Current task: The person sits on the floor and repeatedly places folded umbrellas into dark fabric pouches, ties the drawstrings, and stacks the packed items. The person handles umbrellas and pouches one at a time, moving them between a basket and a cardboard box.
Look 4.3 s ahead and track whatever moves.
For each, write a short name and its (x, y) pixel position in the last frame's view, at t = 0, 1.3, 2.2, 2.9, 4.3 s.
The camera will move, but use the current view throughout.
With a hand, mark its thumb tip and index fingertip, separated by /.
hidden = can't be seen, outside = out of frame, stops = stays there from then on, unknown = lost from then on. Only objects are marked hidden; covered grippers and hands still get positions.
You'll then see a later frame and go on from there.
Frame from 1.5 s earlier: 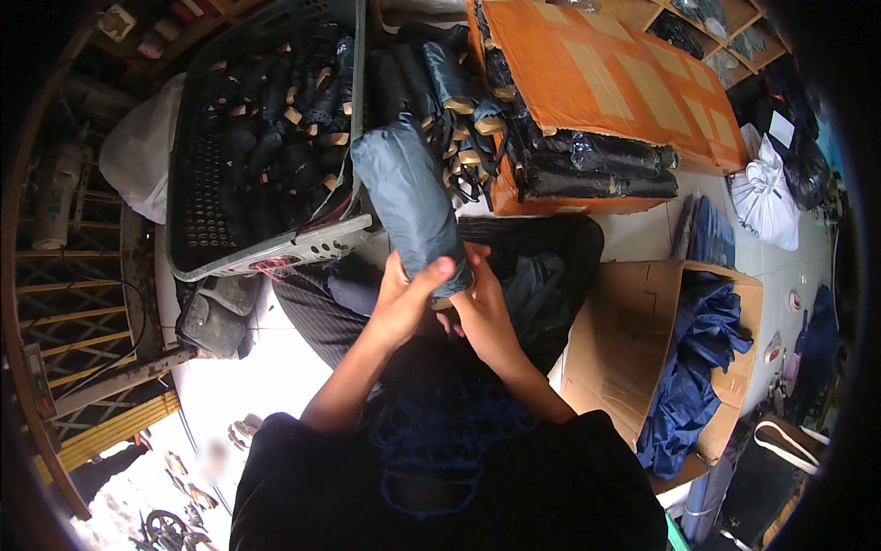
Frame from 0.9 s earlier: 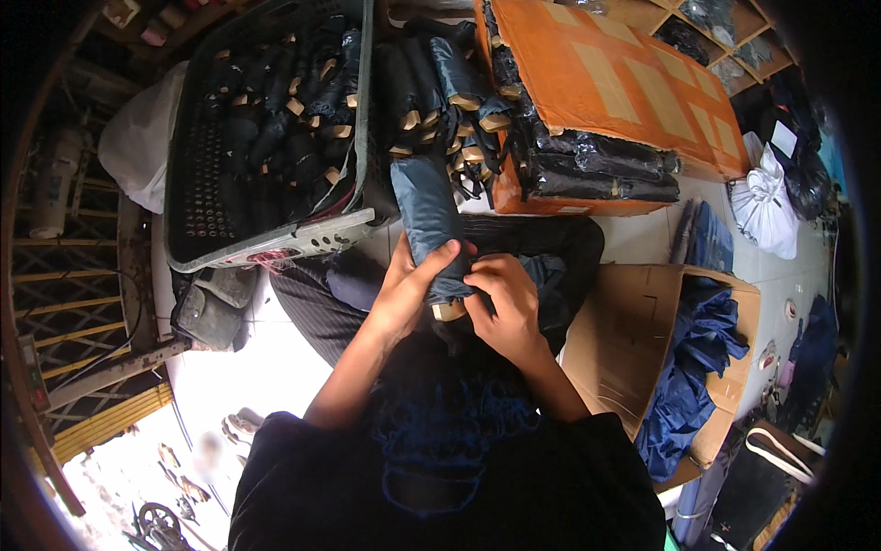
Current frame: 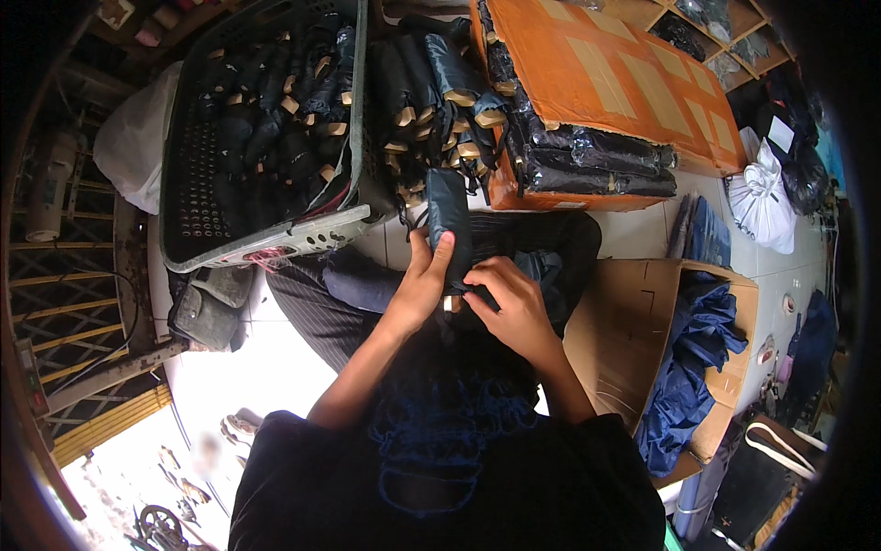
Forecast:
folded umbrella in blue-grey sleeve: (447, 234) (472, 238) (473, 315) (461, 324) (462, 60)
left hand: (447, 231)/(442, 232) (461, 291)/(473, 272) (438, 292)/(434, 282) (435, 292)/(430, 274) (418, 272)/(429, 260)
right hand: (470, 296)/(476, 281) (469, 306)/(497, 252) (474, 313)/(451, 308) (446, 324)/(444, 313) (437, 88)/(461, 57)

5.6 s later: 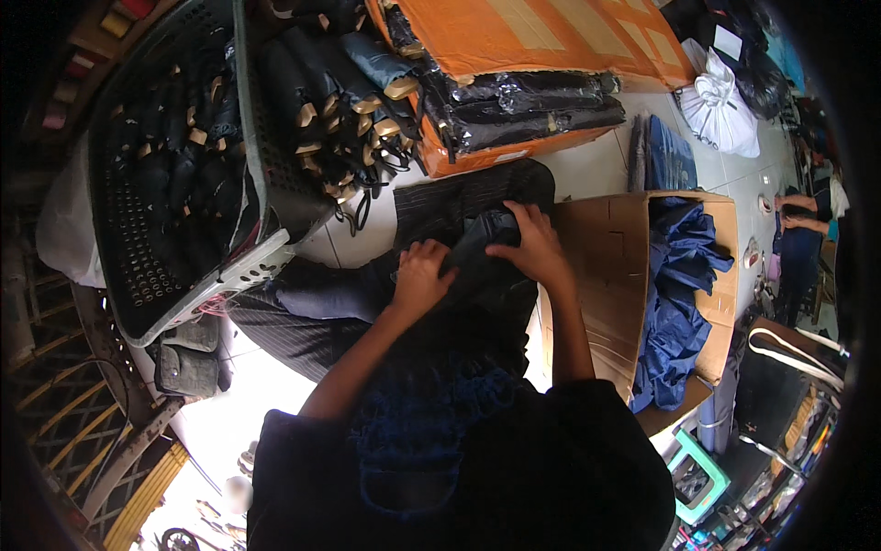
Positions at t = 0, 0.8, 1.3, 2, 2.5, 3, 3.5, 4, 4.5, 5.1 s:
blue-grey fabric pouch: (471, 248) (374, 227) (375, 258) (363, 304) (326, 306) (298, 334) (286, 313) (312, 315) (320, 295) (335, 291)
left hand: (454, 269)/(439, 247) (352, 253)/(357, 253) (350, 278)/(317, 259) (333, 286)/(317, 269) (302, 293)/(295, 282) (274, 312)/(268, 308) (295, 319)/(266, 309) (282, 295)/(272, 291) (260, 281)/(291, 260) (313, 276)/(307, 262)
right hand: (501, 238)/(511, 200) (504, 207)/(511, 185) (376, 248)/(383, 242) (349, 284)/(370, 270) (330, 299)/(329, 274) (282, 305)/(269, 282) (291, 298)/(278, 273) (305, 276)/(299, 264) (317, 244)/(308, 247) (330, 264)/(333, 254)

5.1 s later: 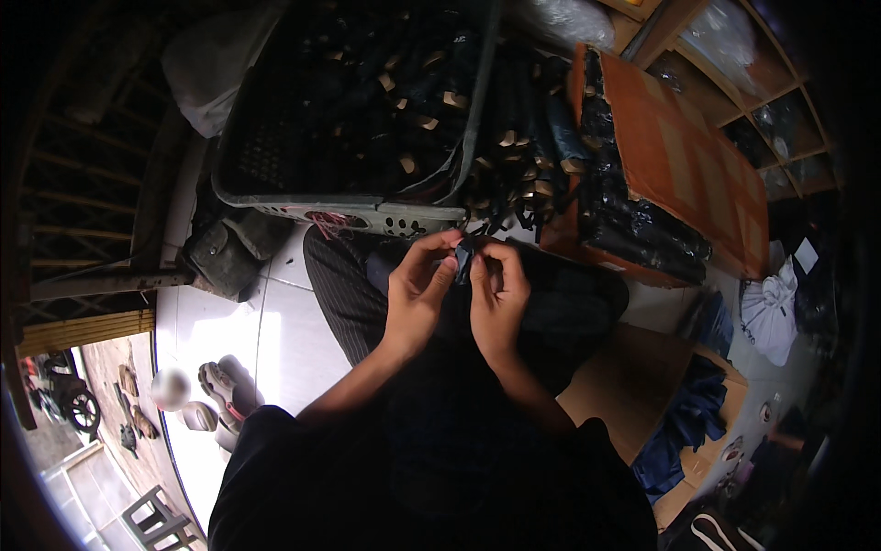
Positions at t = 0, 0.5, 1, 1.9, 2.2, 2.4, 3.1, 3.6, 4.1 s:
blue-grey fabric pouch: (461, 282) (458, 304) (458, 301) (490, 286) (505, 274) (487, 257) (528, 253) (546, 205) (483, 218)
folded dark umbrella with wooden handle: hidden hidden hidden hidden hidden hidden (375, 119) (328, 91) (552, 270)
left hand: (455, 259)/(456, 246) (449, 267)/(439, 254) (448, 249)/(444, 254) (471, 276)/(450, 279) (409, 176)/(400, 178) (375, 122)/(391, 110) (371, 139)/(386, 99) (270, 51)/(304, 44) (525, 285)/(518, 232)
right hand: (471, 260)/(477, 254) (481, 268)/(489, 273) (477, 260)/(486, 260) (526, 248)/(521, 240) (566, 236)/(557, 217) (541, 233)/(540, 216) (571, 257)/(603, 228) (598, 245)/(577, 214) (561, 316)/(531, 263)

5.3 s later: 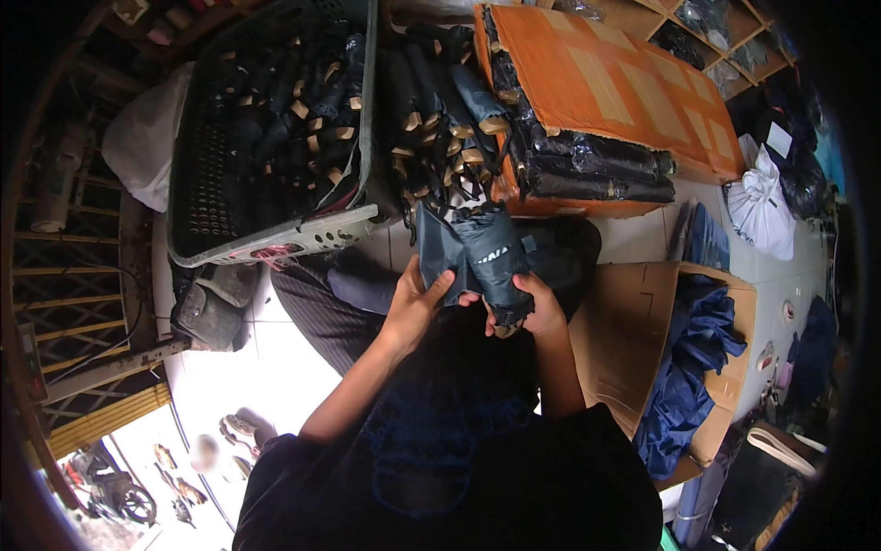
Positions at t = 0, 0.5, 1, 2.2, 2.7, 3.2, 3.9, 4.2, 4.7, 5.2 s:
blue-grey fabric pouch: (439, 255) (449, 264) (458, 255) (461, 256) (463, 256) (469, 246) (451, 260) (446, 256) (452, 252) (444, 225)
folded dark umbrella with wooden handle: (494, 264) (486, 251) (514, 265) (498, 305) (501, 305) (499, 308) (492, 308) (499, 296) (499, 299) (492, 299)
left hand: (452, 273)/(448, 258) (455, 302)/(442, 255) (448, 286)/(455, 265) (461, 295)/(467, 278) (467, 294)/(471, 279) (467, 291)/(470, 279) (463, 288)/(466, 287) (468, 291)/(465, 287) (467, 281)/(468, 278) (456, 267)/(455, 266)
right hand: (518, 276)/(487, 271) (507, 249)/(495, 259) (522, 270)/(502, 257) (495, 330)/(500, 297) (497, 328)/(505, 298) (491, 331)/(502, 303) (488, 330)/(492, 306) (492, 319)/(496, 300) (493, 319)/(510, 286) (490, 321)/(506, 293)

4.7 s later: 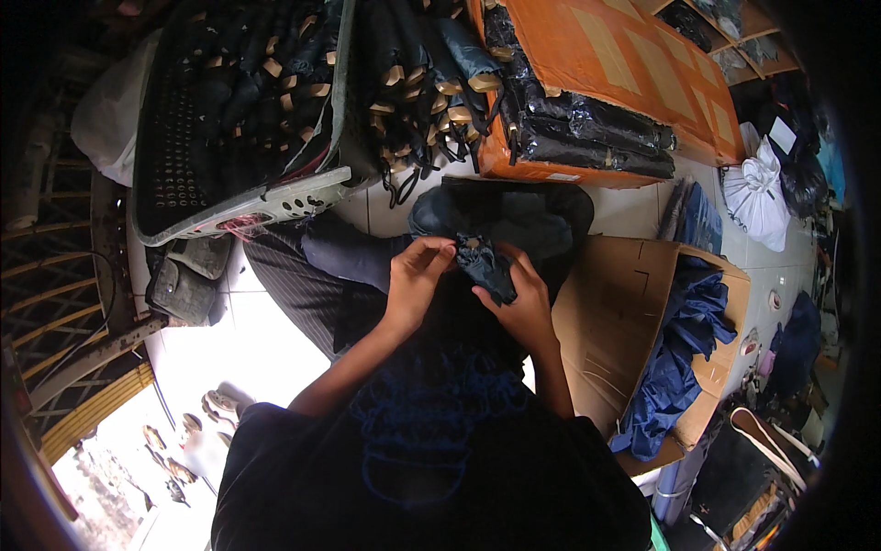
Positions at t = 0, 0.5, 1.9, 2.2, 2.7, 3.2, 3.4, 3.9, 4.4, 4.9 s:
blue-grey fabric pouch: (435, 216) (427, 187) (409, 171) (406, 157) (386, 166) (394, 164) (389, 166) (395, 159) (389, 157) (385, 168)
left hand: (451, 249)/(451, 245) (439, 234)/(438, 233) (467, 266)/(462, 242) (454, 255)/(457, 230) (430, 259)/(439, 213) (435, 245)/(445, 220) (437, 240)/(443, 214) (413, 250)/(439, 225) (423, 249)/(446, 239) (445, 267)/(450, 256)
right hand: (478, 290)/(497, 254) (476, 292)/(494, 263) (467, 296)/(479, 244) (457, 297)/(491, 215) (451, 307)/(479, 227) (458, 301)/(473, 239) (458, 300)/(470, 236) (458, 299)/(482, 215) (466, 287)/(483, 217) (466, 295)/(478, 229)

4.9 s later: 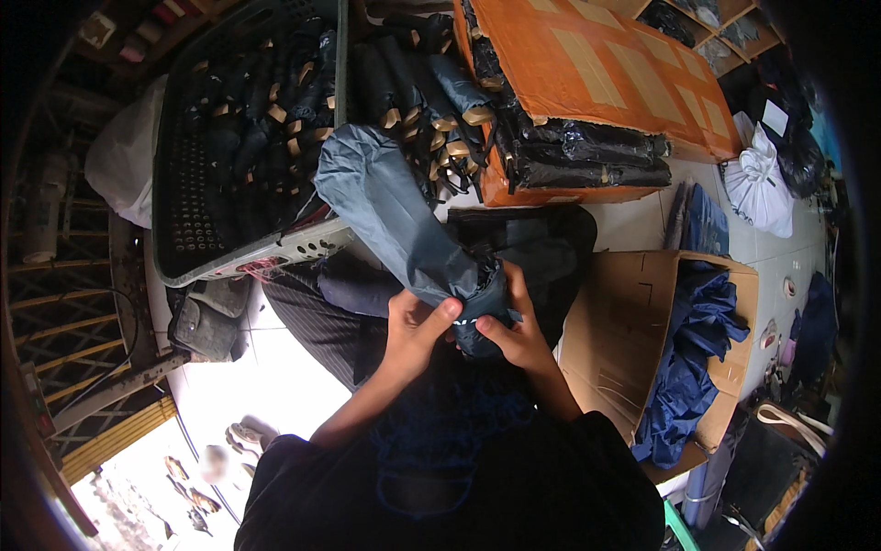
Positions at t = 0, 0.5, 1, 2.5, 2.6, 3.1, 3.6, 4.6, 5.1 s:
blue-grey fabric pouch: (388, 211) (391, 216) (473, 197) (426, 193) (417, 193) (404, 217) (405, 213) (400, 200) (386, 205)
folded dark umbrella with wooden handle: (482, 307) (489, 306) (468, 313) (477, 300) (475, 299) (477, 301) (472, 297) stops
left hand: (450, 300)/(455, 288) (464, 316)/(465, 283) (404, 284)/(449, 240) (417, 272)/(422, 259) (422, 280)/(431, 248) (447, 296)/(446, 259) (433, 301)/(431, 285) (440, 285)/(435, 280) (434, 287)/(445, 253)
right hand: (472, 324)/(480, 261) (475, 329)/(489, 258) (466, 341)/(476, 267) (470, 320)/(484, 264) (468, 322)/(482, 264) (466, 323)/(486, 258) (462, 324)/(479, 266) (464, 311)/(474, 256) (457, 314)/(480, 245)

